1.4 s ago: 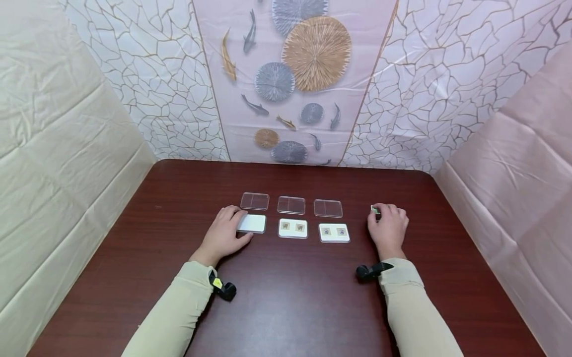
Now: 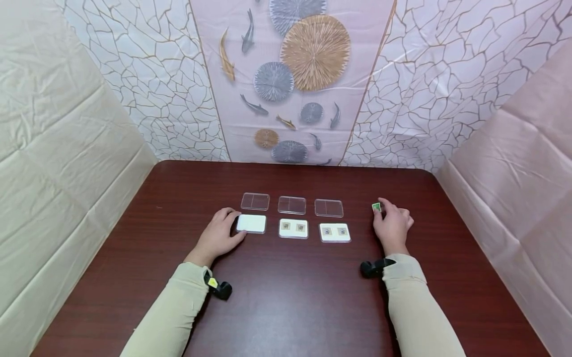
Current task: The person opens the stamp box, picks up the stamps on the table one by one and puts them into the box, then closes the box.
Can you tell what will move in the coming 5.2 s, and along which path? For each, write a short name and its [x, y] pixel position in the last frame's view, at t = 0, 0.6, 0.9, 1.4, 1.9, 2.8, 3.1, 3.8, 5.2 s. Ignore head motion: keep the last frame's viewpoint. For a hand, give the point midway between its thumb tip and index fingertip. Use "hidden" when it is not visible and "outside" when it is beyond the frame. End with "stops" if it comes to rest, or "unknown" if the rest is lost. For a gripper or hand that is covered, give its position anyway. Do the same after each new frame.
green stamp: [376, 207] [352, 209] [324, 211] [282, 217] [252, 222] [242, 221] stops
right hand: [382, 203] [359, 206] [331, 208] [290, 214] [258, 218] [248, 216] [249, 214] [320, 215] [386, 221]

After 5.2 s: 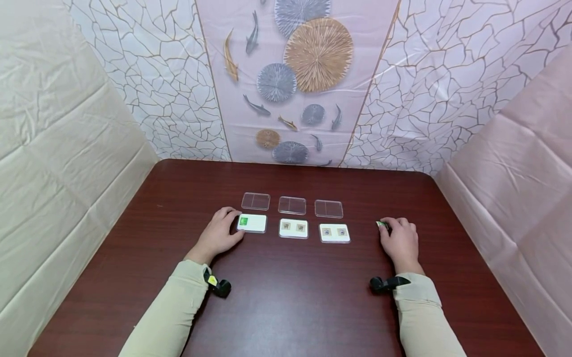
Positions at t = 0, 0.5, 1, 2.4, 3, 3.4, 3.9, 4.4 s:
green stamp: [381, 225] [380, 226] [381, 222] [270, 219] [257, 221] stops
right hand: [386, 222] [388, 223] [387, 218] [278, 217] [264, 217] [264, 214] [270, 202] [268, 201]

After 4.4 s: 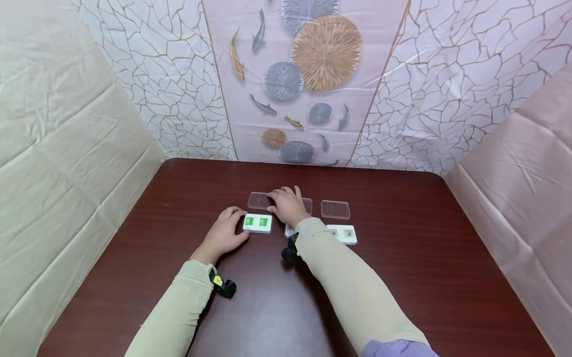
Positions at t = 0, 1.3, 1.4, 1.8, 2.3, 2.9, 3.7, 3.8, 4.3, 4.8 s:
clear plastic lid: [261, 200] [257, 220] stops
right hand: [273, 201] [270, 221] [270, 222] [270, 223] [270, 224] [270, 225] [270, 227] [270, 227] [272, 223] [303, 205]

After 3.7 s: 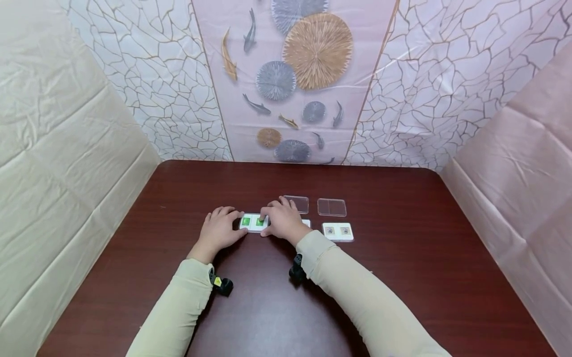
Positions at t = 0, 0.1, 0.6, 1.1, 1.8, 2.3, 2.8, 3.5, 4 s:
clear plastic lid: [298, 204] [298, 204] [298, 204] [294, 204] [295, 212] [295, 224] [295, 226] [295, 227] [304, 224]
left hand: [252, 220] [252, 220] [253, 220] [276, 219] [288, 226] [288, 227] [288, 227] stops
right hand: [266, 226] [267, 226] [268, 223] [299, 204] [304, 214] [304, 223] [304, 229] [305, 231] [323, 208]

